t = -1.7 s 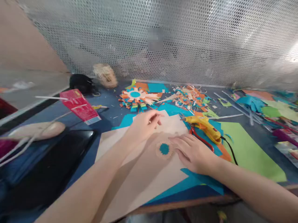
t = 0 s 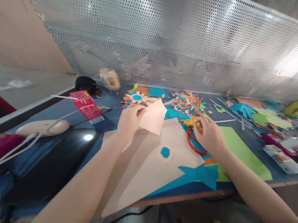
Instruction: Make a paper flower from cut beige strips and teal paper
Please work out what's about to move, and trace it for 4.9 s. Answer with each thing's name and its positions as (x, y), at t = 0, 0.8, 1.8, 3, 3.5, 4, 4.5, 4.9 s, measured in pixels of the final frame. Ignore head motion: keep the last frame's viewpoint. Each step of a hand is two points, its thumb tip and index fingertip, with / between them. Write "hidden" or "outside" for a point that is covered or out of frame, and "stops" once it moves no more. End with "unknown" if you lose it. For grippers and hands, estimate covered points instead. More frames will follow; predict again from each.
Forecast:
small beige paper sheet: (153, 117) (151, 118) (154, 122) (153, 114) (155, 106) (163, 111) (179, 109) (178, 106)
red-handled scissors: (191, 138) (191, 138) (191, 138) (193, 139) (199, 143) (186, 112) (206, 114) (204, 116)
left hand: (145, 110)/(146, 110) (142, 111)/(145, 111) (145, 115)/(146, 117) (143, 118)/(149, 109) (146, 110)/(146, 103) (152, 112)/(152, 104) (163, 123)/(162, 115) (165, 117)/(161, 118)
right hand: (195, 125)/(195, 125) (209, 128)/(208, 129) (203, 124)/(203, 122) (197, 147)/(198, 137) (201, 147)/(201, 143) (176, 111)/(184, 112) (193, 111)/(197, 110) (190, 113)/(197, 113)

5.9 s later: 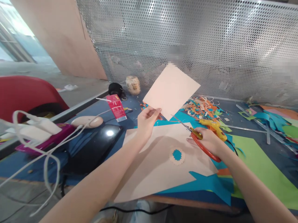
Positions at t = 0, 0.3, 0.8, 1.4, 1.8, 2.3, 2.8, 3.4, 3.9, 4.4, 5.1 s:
small beige paper sheet: (171, 90) (177, 91) (178, 92) (178, 91) (177, 93) (177, 93) (176, 94) (176, 95) (177, 96) (179, 98) (180, 100)
left hand: (162, 110)/(158, 111) (166, 113)/(163, 114) (167, 113)/(163, 116) (167, 114)/(164, 115) (167, 114)/(164, 116) (167, 114)/(164, 116) (167, 115)/(164, 116) (167, 115)/(164, 116) (167, 115)/(165, 116) (169, 116)/(166, 118) (171, 118)/(168, 119)
right hand: (187, 140)/(191, 138) (185, 142)/(190, 142) (186, 141)/(191, 142) (185, 141)/(191, 143) (186, 140)/(192, 142) (185, 140)/(195, 143) (185, 141)/(197, 143) (185, 141)/(198, 144) (185, 140)/(197, 144) stops

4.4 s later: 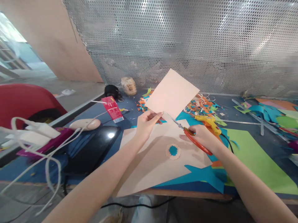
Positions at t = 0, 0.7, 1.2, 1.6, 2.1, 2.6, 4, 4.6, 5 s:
small beige paper sheet: (172, 95) (173, 97) (175, 98) (164, 111) (159, 109) (164, 110) (169, 109) (174, 104) (180, 99)
red-handled scissors: (188, 131) (187, 132) (187, 132) (187, 131) (185, 133) (184, 135) (181, 137) (181, 135) (184, 131)
left hand: (163, 113)/(161, 115) (165, 115)/(163, 117) (167, 117)/(164, 118) (164, 114)/(163, 117) (158, 113)/(157, 108) (159, 111)/(158, 109) (135, 107)/(158, 104) (139, 106)/(162, 107) (159, 111)/(156, 111)
right hand: (179, 136)/(191, 139) (179, 135)/(190, 139) (178, 135)/(188, 138) (179, 134)/(189, 139) (179, 135)/(187, 140) (176, 138)/(186, 141) (174, 143)/(183, 145) (174, 139)/(185, 143) (175, 135)/(187, 140)

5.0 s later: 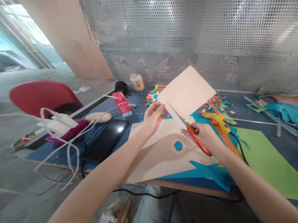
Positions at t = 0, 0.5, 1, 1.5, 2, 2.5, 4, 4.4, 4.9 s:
small beige paper sheet: (187, 94) (180, 107) (178, 106) (174, 106) (169, 104) (167, 106) (171, 107) stops
left hand: (166, 106)/(163, 106) (169, 109)/(165, 110) (167, 108)/(164, 109) (168, 108)/(164, 109) (166, 107)/(162, 108) (166, 107)/(162, 108) (170, 111)/(165, 112) (167, 109)/(165, 111) (168, 109)/(167, 108)

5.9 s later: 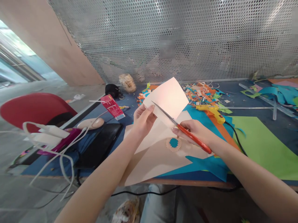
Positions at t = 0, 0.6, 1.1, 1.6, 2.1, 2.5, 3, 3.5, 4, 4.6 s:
small beige paper sheet: (168, 101) (168, 101) (167, 101) (166, 101) (168, 102) (173, 104) (178, 115) (176, 117) stops
red-handled scissors: (180, 127) (179, 128) (179, 128) (180, 127) (178, 127) (178, 126) (186, 116) (190, 116) (193, 117) (188, 120)
left hand: (155, 105)/(154, 106) (156, 107)/(153, 108) (155, 106)/(152, 109) (157, 109)/(153, 112) (161, 113)/(156, 114) (165, 116)/(160, 119) (158, 106)/(155, 110) (154, 105)/(153, 107) (161, 109)/(160, 107) (161, 109)/(158, 103)
right hand: (170, 132)/(186, 137) (169, 133)/(181, 137) (168, 134)/(185, 137) (169, 134)/(182, 138) (169, 134)/(178, 138) (168, 133)/(181, 137) (178, 118)/(183, 125) (184, 117)/(192, 120) (189, 118)/(199, 116) (182, 122)/(190, 122)

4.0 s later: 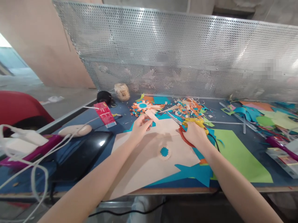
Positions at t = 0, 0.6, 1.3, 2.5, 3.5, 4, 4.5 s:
red-handled scissors: (182, 128) (178, 131) (177, 131) (176, 133) stops
beige paper strip: (152, 116) (154, 117) (149, 114) (145, 111) stops
left hand: (154, 120)/(153, 118) (154, 119)/(152, 114) (152, 117)/(148, 114) (147, 113)/(143, 111) (148, 114)/(144, 111) (148, 114)/(144, 111) (150, 115)/(145, 112)
right hand: (179, 129)/(187, 128) (173, 132)/(179, 133) (171, 132)/(178, 135) (169, 137)/(181, 141) stops

